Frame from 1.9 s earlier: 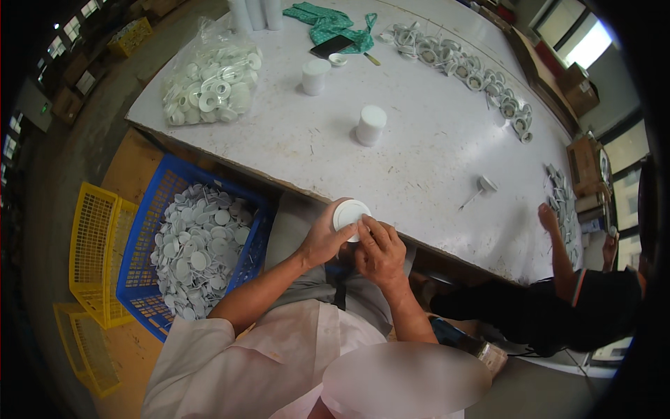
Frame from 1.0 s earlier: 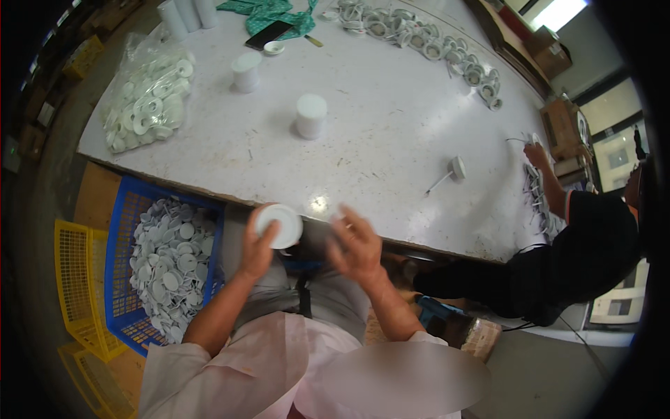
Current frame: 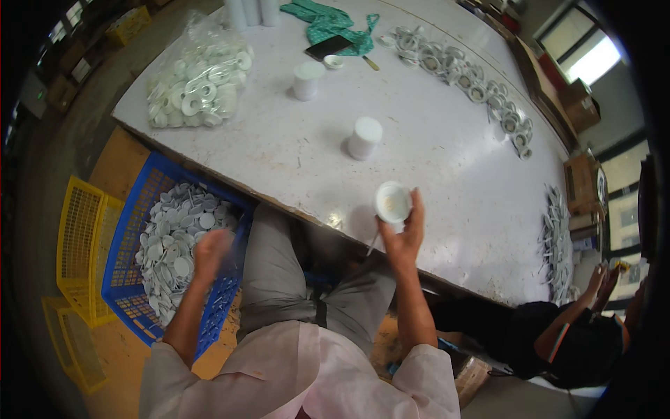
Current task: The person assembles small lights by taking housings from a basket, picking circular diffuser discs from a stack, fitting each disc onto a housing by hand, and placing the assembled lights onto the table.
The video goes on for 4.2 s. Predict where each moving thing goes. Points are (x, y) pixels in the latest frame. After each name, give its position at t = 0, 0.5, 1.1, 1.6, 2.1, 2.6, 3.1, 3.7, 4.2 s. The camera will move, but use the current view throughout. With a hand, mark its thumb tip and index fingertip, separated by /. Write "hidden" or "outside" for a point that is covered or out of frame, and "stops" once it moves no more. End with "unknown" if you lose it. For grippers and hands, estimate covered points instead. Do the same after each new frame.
white round light housing with wire: (393, 202) (268, 230) (277, 245) (286, 246) (320, 236) (325, 236) (327, 239) (328, 246) (330, 246)
white diffuser disc: hidden hidden (367, 129) (386, 157) (370, 202) (337, 232) (326, 237) (326, 244) (326, 244)
left hand: (219, 245)/(217, 232) (296, 257)/(280, 213) (299, 268)/(285, 229) (302, 267)/(292, 230) (328, 257)/(320, 217) (336, 254)/(326, 215) (326, 239)/(324, 217) (323, 242)/(327, 225) (326, 241)/(329, 223)
right hand: (380, 219)/(414, 192) (337, 217)/(341, 192) (379, 127)/(381, 140) (397, 156)/(398, 159) (379, 202)/(376, 201) (349, 231)/(348, 230) (335, 236)/(342, 233) (333, 244)/(342, 244) (334, 243)/(343, 244)

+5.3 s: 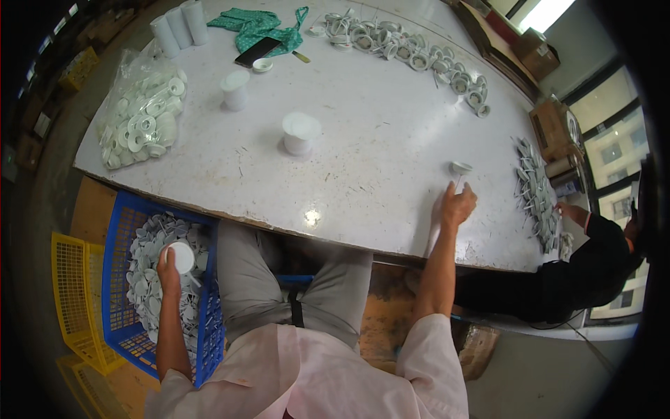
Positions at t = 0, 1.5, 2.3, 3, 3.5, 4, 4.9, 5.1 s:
white round light housing with wire: (460, 169) (211, 228) (242, 242) (279, 237) (283, 238) (282, 246) (207, 249) (158, 255)
white diffuser disc: hidden (296, 127) (312, 152) (284, 235) (283, 238) (275, 246) (221, 249) (171, 258)
left hand: (172, 251)/(173, 243) (249, 234)/(223, 213) (271, 257)/(249, 223) (292, 248)/(280, 215) (287, 242)/(281, 219) (272, 243)/(271, 228) (230, 264)/(227, 247) (177, 265)/(174, 258)
right hand: (453, 185)/(464, 186) (277, 247)/(279, 250) (330, 154)/(323, 158) (296, 234)/(294, 224) (293, 233)/(302, 233) (282, 246)/(293, 246) (265, 245)/(270, 243) (291, 227)/(294, 227)

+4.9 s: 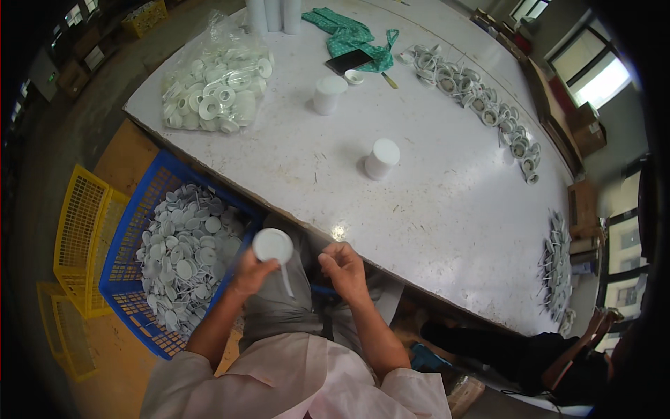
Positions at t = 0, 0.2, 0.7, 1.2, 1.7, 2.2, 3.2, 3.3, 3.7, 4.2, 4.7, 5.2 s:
white round light housing with wire: (272, 247) (204, 236) hidden hidden hidden hidden hidden hidden hidden hidden hidden hidden
white round light housing with wire: hidden hidden hidden hidden (532, 275) (523, 270) (416, 258) (402, 252) (363, 238) (315, 227) (321, 245) (346, 249)
white diffuser disc: (272, 246) (204, 235) hidden hidden hidden hidden hidden hidden hidden hidden hidden hidden
white diffuser disc: hidden hidden hidden hidden hidden hidden hidden hidden hidden (388, 151) (394, 156) (417, 194)
left hand: (274, 262)/(274, 244) (208, 243)/(206, 235) (167, 264)/(169, 265) (242, 244)/(242, 243) (271, 255)/(265, 236) (268, 260)/(263, 242) (405, 277)/(399, 232) (399, 273)/(386, 228) (372, 256)/(353, 216) (333, 246)/(310, 212) (332, 261)/(318, 228) (344, 265)/(337, 231)
right hand: (322, 256)/(327, 255) (352, 246)/(354, 246) (381, 249)/(380, 250) (411, 264)/(410, 264) (471, 281)/(470, 282) (512, 263)/(509, 276) (394, 280)/(398, 279) (384, 281)/(388, 276) (364, 279)/(363, 271) (406, 169)/(410, 181) (406, 152)/(406, 166) (418, 202)/(420, 200)

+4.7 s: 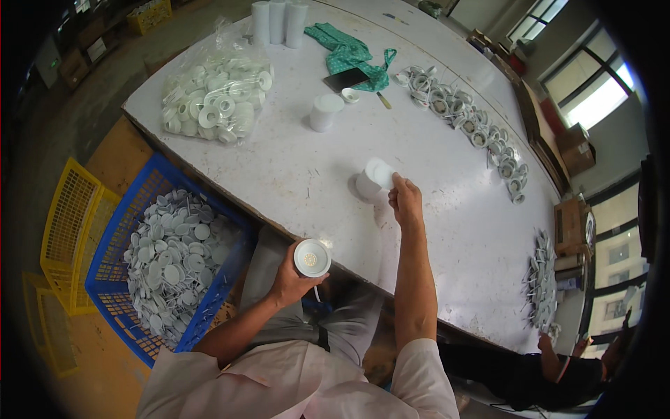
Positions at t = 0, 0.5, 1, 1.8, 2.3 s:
white round light housing with wire: (312, 259) (336, 264) (349, 269) (362, 274) (357, 276)
white diffuser disc: (384, 176) (405, 214) (402, 258) (350, 268) (345, 271)
left hand: (320, 275)/(308, 242) (332, 279)/(326, 246) (339, 280)/(335, 248) (350, 279)/(348, 249) (339, 276)/(344, 251)
right hand: (396, 173)/(395, 186) (405, 221)/(407, 219) (405, 257)/(401, 257) (355, 267)/(363, 269) (348, 269)/(358, 275)

